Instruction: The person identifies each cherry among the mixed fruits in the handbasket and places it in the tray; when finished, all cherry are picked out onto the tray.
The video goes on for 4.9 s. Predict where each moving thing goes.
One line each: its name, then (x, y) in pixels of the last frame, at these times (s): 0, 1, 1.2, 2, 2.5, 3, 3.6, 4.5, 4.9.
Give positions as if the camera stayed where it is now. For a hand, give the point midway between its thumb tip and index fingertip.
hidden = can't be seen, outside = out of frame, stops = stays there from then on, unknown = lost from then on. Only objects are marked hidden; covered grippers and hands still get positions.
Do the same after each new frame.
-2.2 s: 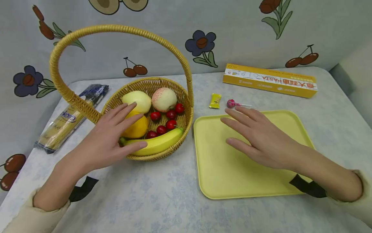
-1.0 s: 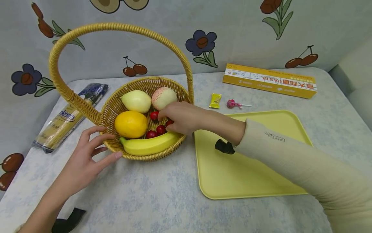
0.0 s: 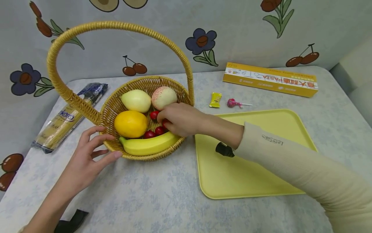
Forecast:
red cherry: (166, 122) (199, 122) (211, 121) (218, 128) (215, 132) stops
right hand: (164, 125) (197, 124) (209, 125) (218, 130) (213, 128) (181, 124) (158, 131) stops

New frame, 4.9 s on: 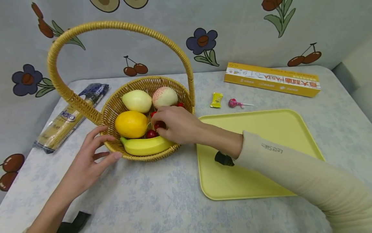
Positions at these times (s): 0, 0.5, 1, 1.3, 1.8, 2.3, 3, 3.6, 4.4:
red cherry: (160, 126) (170, 130) (194, 128) (213, 125) (235, 128) (231, 132) (226, 126) hidden hidden
right hand: (158, 128) (168, 131) (192, 131) (212, 129) (232, 131) (230, 135) (227, 130) (211, 134) (165, 120)

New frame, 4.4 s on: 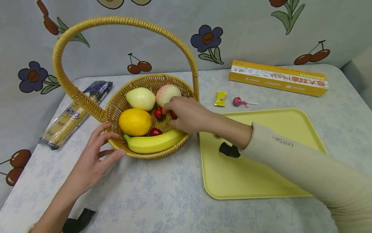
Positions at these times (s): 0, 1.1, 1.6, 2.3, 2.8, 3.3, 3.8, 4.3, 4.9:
red cherry: (174, 115) hidden (169, 122) (186, 129) (226, 123) (244, 126) (244, 128) (242, 127) (245, 125)
right hand: (169, 118) (173, 123) (168, 125) (185, 132) (226, 127) (246, 128) (247, 129) (246, 127) (203, 125)

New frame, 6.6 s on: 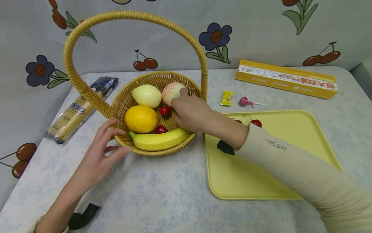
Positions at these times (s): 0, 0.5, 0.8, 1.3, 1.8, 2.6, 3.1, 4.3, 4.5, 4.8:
red cherry: hidden (177, 121) (176, 121) (175, 121) (173, 121) (186, 129) (224, 129) (274, 127) (273, 127) (271, 125)
right hand: (177, 112) (177, 120) (177, 123) (173, 123) (171, 125) (184, 133) (221, 133) (273, 131) (272, 131) (271, 129)

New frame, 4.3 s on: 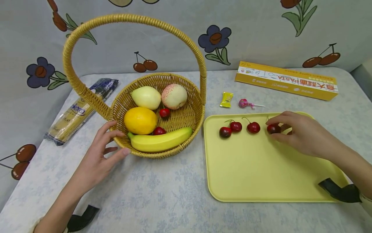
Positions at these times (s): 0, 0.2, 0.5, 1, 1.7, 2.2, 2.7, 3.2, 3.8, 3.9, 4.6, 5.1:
red cherry: (159, 131) (159, 131) (159, 131) (159, 131) (159, 131) (159, 131) (159, 131) (159, 130) (158, 129) (158, 129) (163, 128) (194, 131)
right hand: (273, 133) (271, 132) (270, 131) (267, 130) (237, 134) (173, 128) (159, 130) (162, 135) (161, 131) (159, 131) (162, 131) (191, 132)

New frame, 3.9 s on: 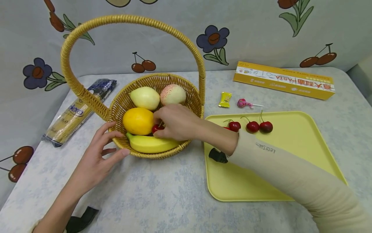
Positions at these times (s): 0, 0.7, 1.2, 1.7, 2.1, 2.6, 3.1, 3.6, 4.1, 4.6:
red cherry: (158, 129) (162, 129) (194, 131) (232, 142) (238, 149) (236, 148) (236, 148) (235, 150) (235, 150) hidden
right hand: (158, 132) (161, 131) (190, 132) (230, 141) (235, 153) (233, 149) (235, 149) (222, 134) (178, 123) (158, 121)

